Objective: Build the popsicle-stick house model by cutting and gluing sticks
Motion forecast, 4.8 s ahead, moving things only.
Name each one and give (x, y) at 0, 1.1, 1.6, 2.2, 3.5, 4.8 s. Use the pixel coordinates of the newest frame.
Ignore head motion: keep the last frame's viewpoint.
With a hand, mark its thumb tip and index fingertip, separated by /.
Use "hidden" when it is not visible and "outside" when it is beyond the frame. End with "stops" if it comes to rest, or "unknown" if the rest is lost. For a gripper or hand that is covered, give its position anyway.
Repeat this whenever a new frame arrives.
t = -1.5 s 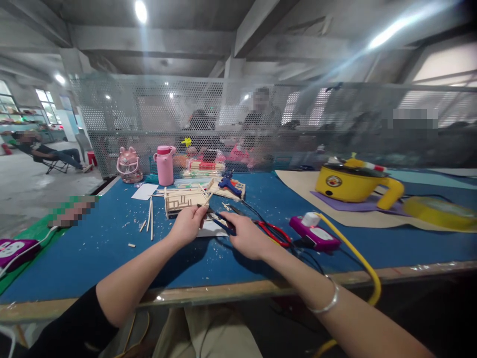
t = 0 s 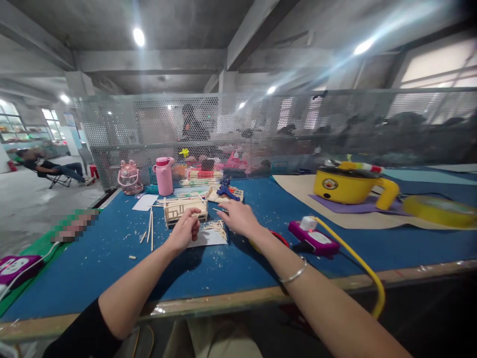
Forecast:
left hand: (200, 216)/(202, 212) (196, 238)/(200, 235) (197, 238)/(200, 237) (197, 239)/(200, 237) (197, 239)/(202, 224) (197, 239)/(202, 224)
right hand: (216, 213)/(217, 209) (209, 234)/(205, 234) (208, 232)/(206, 233) stops

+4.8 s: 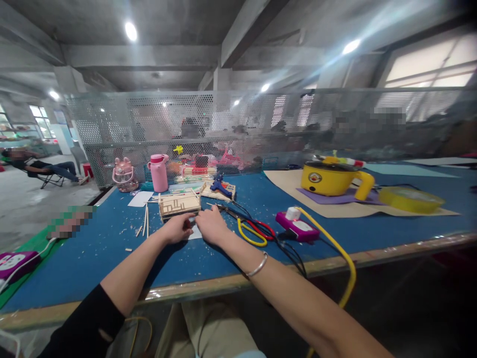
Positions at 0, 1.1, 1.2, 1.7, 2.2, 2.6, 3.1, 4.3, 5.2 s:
short wooden stick piece: hidden (193, 218) (192, 216) (192, 220) (194, 216) hidden hidden (196, 209) (183, 197)
left hand: (191, 232)/(196, 218) (197, 226)/(195, 226) (196, 223)/(196, 225) (194, 220)/(191, 228) (190, 234)/(196, 211) (191, 233)/(192, 206) (192, 233)/(192, 206) (192, 214)/(195, 211) (175, 203)/(176, 183)
right hand: (200, 222)/(199, 224) (193, 224)/(195, 225) (194, 220)/(195, 223) (193, 223)/(192, 224) (196, 225)/(190, 214) (198, 226)/(196, 229) (197, 224)/(198, 228) (199, 212)/(193, 206) (189, 199)/(190, 200)

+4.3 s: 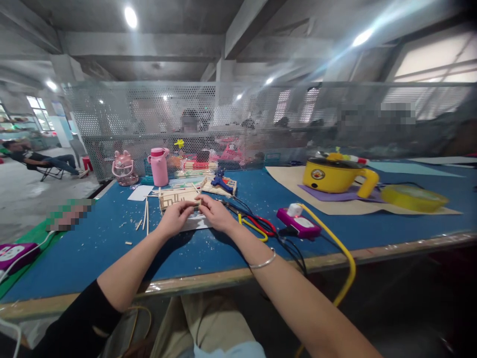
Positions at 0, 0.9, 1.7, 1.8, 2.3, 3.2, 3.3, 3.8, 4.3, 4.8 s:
short wooden stick piece: (197, 204) (183, 191) (184, 195) stops
left hand: (193, 209)/(196, 205) (176, 197)/(177, 177) (183, 199)/(184, 181) stops
right hand: (200, 207)/(194, 200) (190, 194)/(191, 194) (190, 197)/(189, 199) (189, 197)/(188, 200) (242, 222)/(248, 221) (196, 200)/(195, 202) (197, 200)/(194, 202) (199, 203)/(195, 203) (194, 200)/(189, 197) (186, 197)/(186, 199)

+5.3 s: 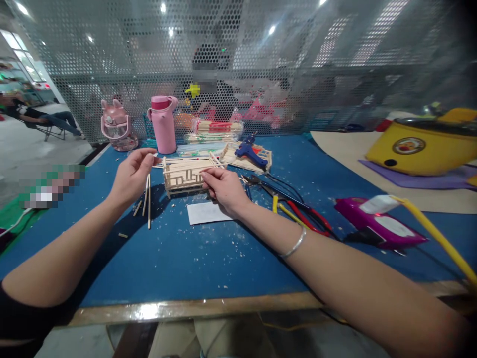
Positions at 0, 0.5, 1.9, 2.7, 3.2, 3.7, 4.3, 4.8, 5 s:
blue-handled cutting pliers: (259, 186) (259, 186) (259, 186) (259, 186) (259, 186) (259, 186) (259, 186) (259, 185) (270, 181)
short wooden stick piece: (203, 172) (201, 171) (202, 174) (197, 176) (205, 170) (210, 210) (213, 205) (215, 208) (219, 212)
left hand: (153, 153)/(156, 149) (174, 183)/(172, 160) (193, 174)/(195, 141) (193, 175)/(196, 136) (171, 143)/(178, 127) (213, 215)/(221, 210) (215, 213)/(216, 217) (220, 211)/(219, 216) (221, 214)/(221, 217)
right hand: (201, 172)/(199, 175) (201, 172)/(199, 175) (205, 177)/(199, 171) (195, 178)/(196, 178) (205, 171)/(202, 174) (213, 212)/(203, 211) (283, 205)/(285, 197) (267, 188)/(274, 192) (284, 172)/(283, 176)

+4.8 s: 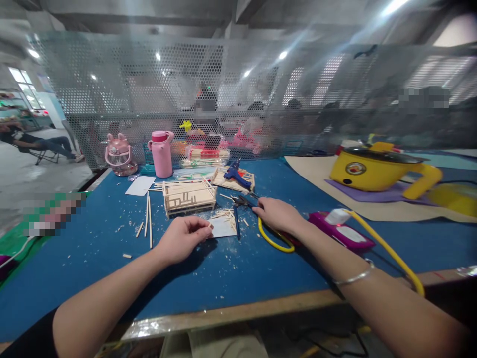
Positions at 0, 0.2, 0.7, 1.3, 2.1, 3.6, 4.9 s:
blue-handled cutting pliers: (244, 205) (251, 202) (221, 175) (216, 204) (218, 211) (240, 204) (234, 210)
short wooden stick piece: (209, 226) (214, 229) (222, 216) (202, 211) (202, 216) (200, 213) (207, 221)
left hand: (214, 228)/(214, 233) (215, 231)/(215, 234) (226, 218)/(228, 222) (206, 211)/(207, 216) (204, 219)/(208, 224) (202, 214)/(203, 218) (210, 223)/(212, 228)
right hand: (253, 207)/(259, 211) (264, 194)/(264, 197) (219, 203)/(217, 195) (238, 220)/(214, 194) (236, 226)/(210, 200) (242, 223)/(233, 192) (271, 226)/(277, 238)

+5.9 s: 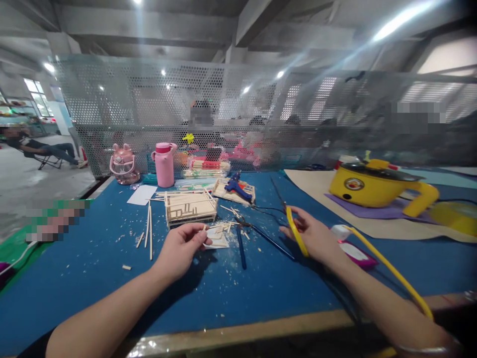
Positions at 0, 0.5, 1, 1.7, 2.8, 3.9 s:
scissors with yellow and red handles: (291, 221) (248, 233) (231, 245) (233, 247) (255, 228) (265, 239)
short wooden stick piece: (205, 229) (203, 224) (205, 227) (206, 230) (202, 226) (217, 248)
left hand: (211, 230)/(210, 228) (209, 226)/(208, 229) (208, 231)/(208, 234) (208, 234)/(208, 242) (207, 228)/(208, 226) (219, 249)/(216, 256)
right hand: (280, 224)/(283, 209) (235, 245)/(229, 225) (230, 265)/(213, 236) (223, 255)/(212, 247) (238, 227)/(238, 217) (271, 243)/(265, 233)

